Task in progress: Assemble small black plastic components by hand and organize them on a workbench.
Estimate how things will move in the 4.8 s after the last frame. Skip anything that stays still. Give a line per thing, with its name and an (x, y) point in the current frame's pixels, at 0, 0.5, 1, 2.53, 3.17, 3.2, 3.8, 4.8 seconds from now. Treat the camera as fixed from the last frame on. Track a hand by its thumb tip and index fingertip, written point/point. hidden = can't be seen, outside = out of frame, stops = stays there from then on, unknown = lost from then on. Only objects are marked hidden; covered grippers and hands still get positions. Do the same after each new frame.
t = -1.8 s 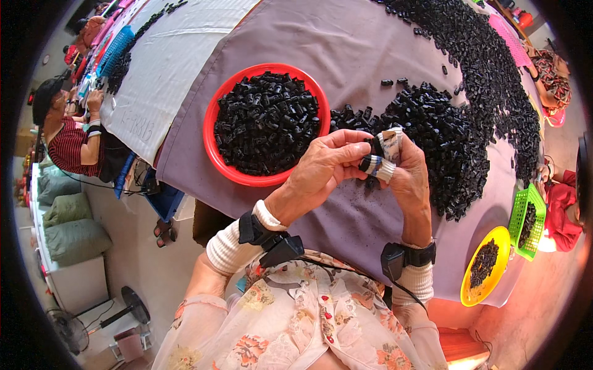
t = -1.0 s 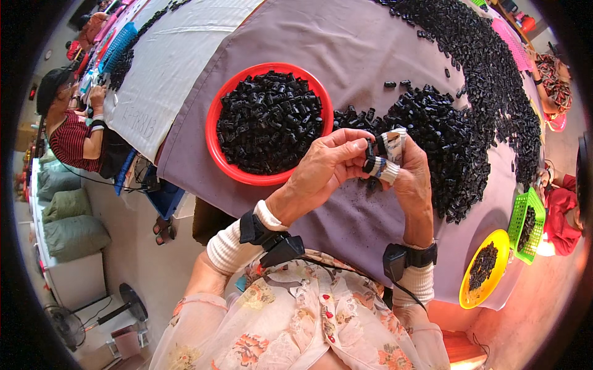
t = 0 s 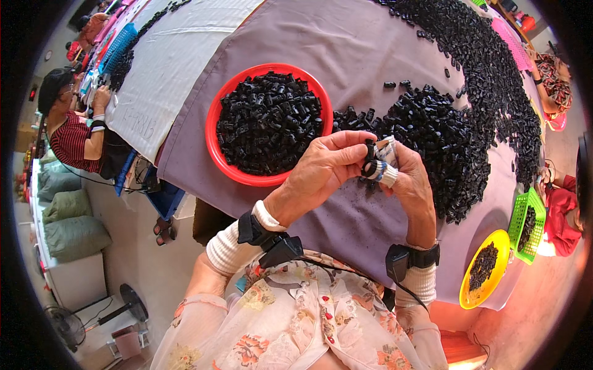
small cloth-wrapped blade: (385, 149) (383, 149) (381, 151) (380, 153) (381, 154) (382, 155) (398, 150) (401, 153)
small black plastic part: (370, 147) (370, 148) (370, 150) (369, 153) (372, 153) (371, 153) (254, 108) hidden
left hand: (359, 143)/(372, 135) (360, 145)/(371, 137) (359, 144)/(371, 139) (358, 146)/(371, 143) (361, 144)/(369, 142) (362, 144)/(370, 142) (249, 107)/(250, 102) (250, 111)/(251, 103)
right hand: (366, 164)/(370, 154) (365, 168)/(369, 159) (364, 170)/(368, 162) (362, 174)/(369, 166) (360, 172)/(366, 167) (362, 169)/(367, 165) (381, 159)/(385, 155) (387, 161)/(387, 157)

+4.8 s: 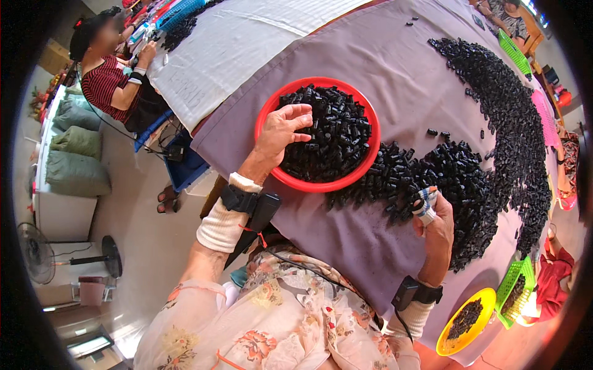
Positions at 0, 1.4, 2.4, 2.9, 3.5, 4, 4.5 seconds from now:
red plastic plate: (318, 134) (313, 131) (261, 123) (221, 133) (181, 175) (195, 200) (207, 205)
batch of black plastic parts: (323, 132) (317, 134) (257, 131) (213, 145) (176, 185) (187, 207) (204, 211)
small cloth-wrapped blade: (431, 195) (310, 241) (316, 269) (263, 265) (220, 274) (227, 278) (238, 272)
left hand: (309, 117)/(310, 110) (257, 121)/(256, 116) (201, 129)/(206, 123) (167, 147)/(172, 139) (143, 191)/(145, 186) (162, 210)/(160, 203) (181, 212)/(177, 205)
right hand: (418, 199)/(417, 196) (311, 252)/(309, 242) (318, 287)/(311, 279) (277, 284)/(261, 278) (240, 285)/(227, 279) (247, 283)/(236, 276) (248, 284)/(239, 276)

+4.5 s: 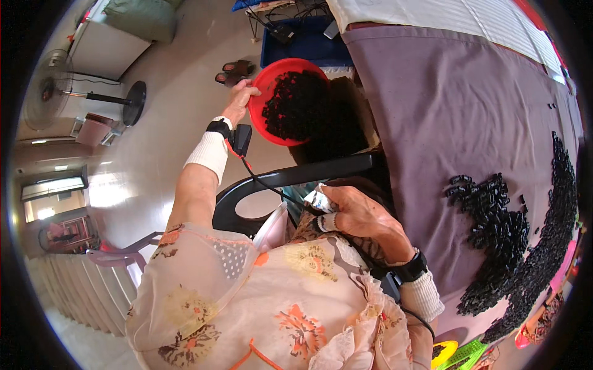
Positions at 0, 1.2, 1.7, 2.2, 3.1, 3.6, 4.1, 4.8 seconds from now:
red plastic plate: (289, 101) (290, 83) (292, 82) (263, 19) (463, 111) (483, 128) stops
batch of black plastic parts: (296, 105) (332, 132) (332, 132) hidden hidden hidden hidden hidden
small cloth-wrapped blade: (320, 199) (332, 193) (333, 193) (322, 199) (416, 237) (431, 251) (449, 266) (520, 258)
left hand: (257, 91)/(256, 82) (267, 65)/(276, 50) (274, 60)/(286, 47) (216, 32)/(213, 18) (446, 84)/(439, 77) (501, 207)/(498, 203) (466, 239)/(473, 229) (527, 224)/(526, 226)
right hand: (325, 220)/(316, 204) (329, 215)/(323, 201) (333, 215)/(331, 203) (331, 223)/(328, 209) (408, 256)/(406, 238) (419, 272)/(420, 256) (438, 277)/(445, 266) (509, 255)/(510, 254)

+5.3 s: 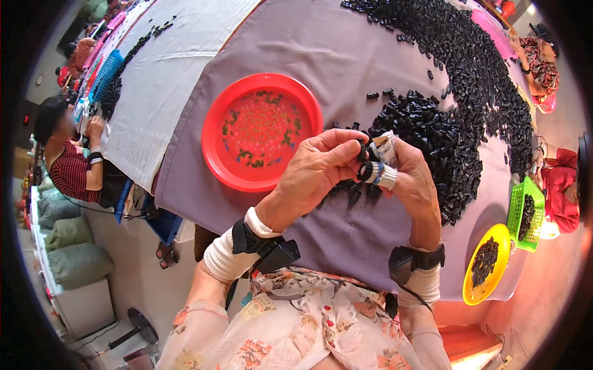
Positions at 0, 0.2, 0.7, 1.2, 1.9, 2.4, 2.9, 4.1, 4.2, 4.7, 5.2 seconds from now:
small cloth-wrapped blade: (383, 146) (386, 147) (384, 153) (380, 160) (377, 164) (384, 159) (378, 162) (381, 159) (380, 159) (379, 163) (376, 165)
small black plastic part: (363, 149) (366, 150) (368, 156) (369, 163) (369, 167) (368, 163) (369, 167) (372, 168) (370, 168) stops
left hand: (348, 139)/(362, 136) (353, 144)/(364, 140) (354, 148)/(367, 143) (358, 153)/(368, 149) (361, 156)/(369, 153) (359, 153)/(369, 151) (358, 157)/(369, 154) (359, 162)/(364, 156) stops
right hand: (366, 168)/(367, 154) (368, 167)/(369, 154) (367, 175)/(369, 162) (364, 184)/(370, 172) (362, 184)/(367, 175) (363, 180)/(370, 174) (359, 187)/(367, 177) (360, 185)/(364, 163) (360, 185)/(365, 165) (358, 188)/(367, 172) (358, 188)/(369, 177)

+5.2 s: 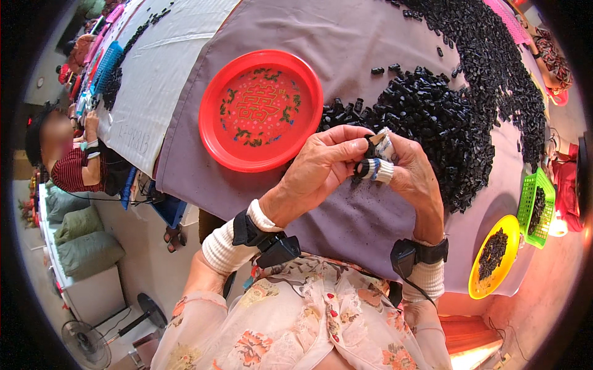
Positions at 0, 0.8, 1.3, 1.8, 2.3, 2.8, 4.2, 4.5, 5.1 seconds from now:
small cloth-wrapped blade: (380, 143) (384, 139) (379, 142) (388, 136) (383, 137) (378, 140) (394, 139) (403, 136) (408, 142)
small black plastic part: (370, 146) (372, 144) (370, 143) (371, 145) (367, 141) (366, 143) (326, 125) (304, 117) (268, 105)
left hand: (357, 139)/(369, 131) (361, 135)/(374, 129) (358, 135)/(371, 128) (359, 137)/(368, 131) (353, 135)/(368, 129) (356, 136)/(368, 129) (314, 117)/(327, 110) (267, 107)/(261, 95) (352, 159)/(351, 144)
right hand: (359, 168)/(372, 156) (360, 165)/(371, 151) (358, 165)/(366, 153) (364, 160)/(370, 141) (361, 162)/(368, 145) (360, 163)/(369, 152) (375, 158)/(376, 148) (386, 148)/(389, 148) (394, 156)/(392, 149)

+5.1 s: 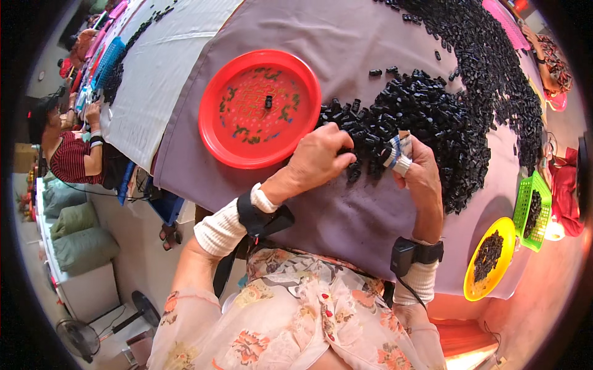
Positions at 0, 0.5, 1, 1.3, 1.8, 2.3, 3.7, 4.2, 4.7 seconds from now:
small cloth-wrapped blade: (404, 142) (392, 147) (399, 140) (399, 141) (397, 140) (393, 142) (390, 141) (390, 137) (377, 140)
small black plastic part: (350, 152) (367, 154) (370, 142) (366, 141) (367, 141) (365, 141) (364, 139) (359, 137) (364, 144)
left hand: (349, 157)/(348, 143) (364, 154)/(363, 156) (359, 139)/(365, 137) (351, 132)/(361, 131) (351, 135)/(362, 131) (357, 140)/(366, 135) (357, 140)/(365, 130) (348, 130)/(364, 126) (351, 136)/(365, 130)
right hand: (390, 155)/(388, 148) (372, 171)/(370, 147) (376, 158)/(381, 142) (374, 158)/(379, 144) (370, 159)/(376, 141) (366, 164)/(374, 143) (363, 160)/(371, 141) (365, 153)/(371, 137) (359, 163)/(365, 152)

